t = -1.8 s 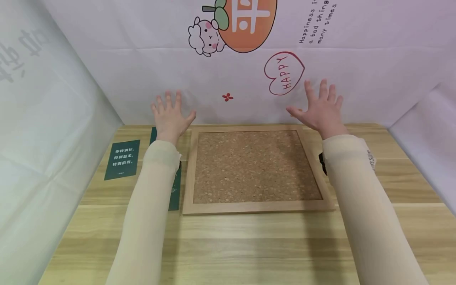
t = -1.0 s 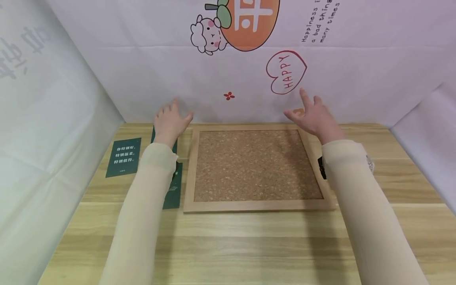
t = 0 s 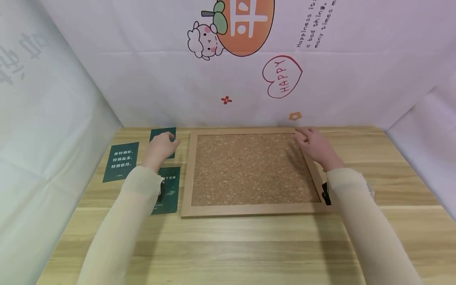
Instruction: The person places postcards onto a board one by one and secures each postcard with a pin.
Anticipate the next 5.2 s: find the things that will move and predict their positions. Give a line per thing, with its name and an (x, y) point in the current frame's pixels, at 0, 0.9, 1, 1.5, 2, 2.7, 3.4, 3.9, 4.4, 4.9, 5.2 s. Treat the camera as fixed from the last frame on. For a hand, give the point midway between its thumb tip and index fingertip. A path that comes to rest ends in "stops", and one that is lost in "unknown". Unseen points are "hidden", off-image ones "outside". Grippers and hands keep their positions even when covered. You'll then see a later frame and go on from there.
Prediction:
dark green postcard with white text and planet drawing: (167, 191) (167, 191) (167, 191) (167, 191) (165, 187) (165, 184) (165, 173) (164, 170) (176, 169) (193, 171) (200, 174)
left hand: (179, 138) (167, 155) (165, 157) (165, 163) (168, 169) (168, 166) (164, 150) (160, 147) (174, 147) (192, 149) (202, 150)
right hand: (298, 131) (300, 150) stops

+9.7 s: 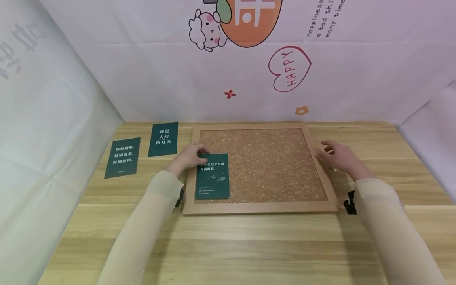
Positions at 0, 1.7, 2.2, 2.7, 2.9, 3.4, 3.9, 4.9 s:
small metal thumbtack: hidden (362, 181) (357, 173) (354, 167) (352, 165) (334, 155) (311, 145) (272, 145)

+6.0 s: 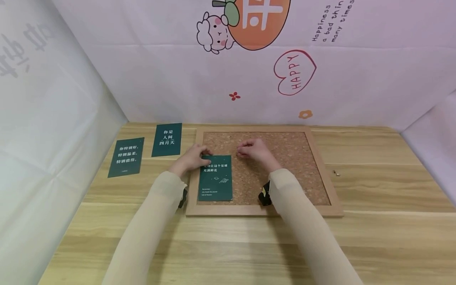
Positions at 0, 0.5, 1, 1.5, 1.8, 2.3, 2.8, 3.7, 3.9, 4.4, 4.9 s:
small metal thumbtack: (238, 150) (237, 147) hidden hidden hidden (229, 145) (222, 150) (216, 156) stops
right hand: (242, 149) (242, 145) (238, 140) (234, 141) (232, 144) (233, 146) (225, 148) (219, 155) stops

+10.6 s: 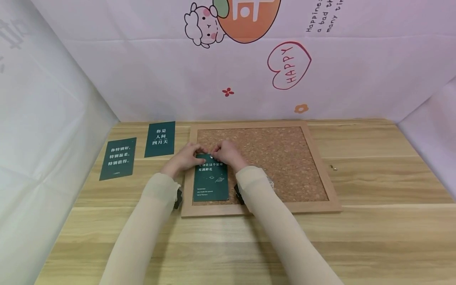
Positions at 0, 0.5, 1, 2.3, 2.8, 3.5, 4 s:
right hand: (216, 155) (216, 155) (216, 155) (275, 142) (304, 142) (312, 149) (311, 151)

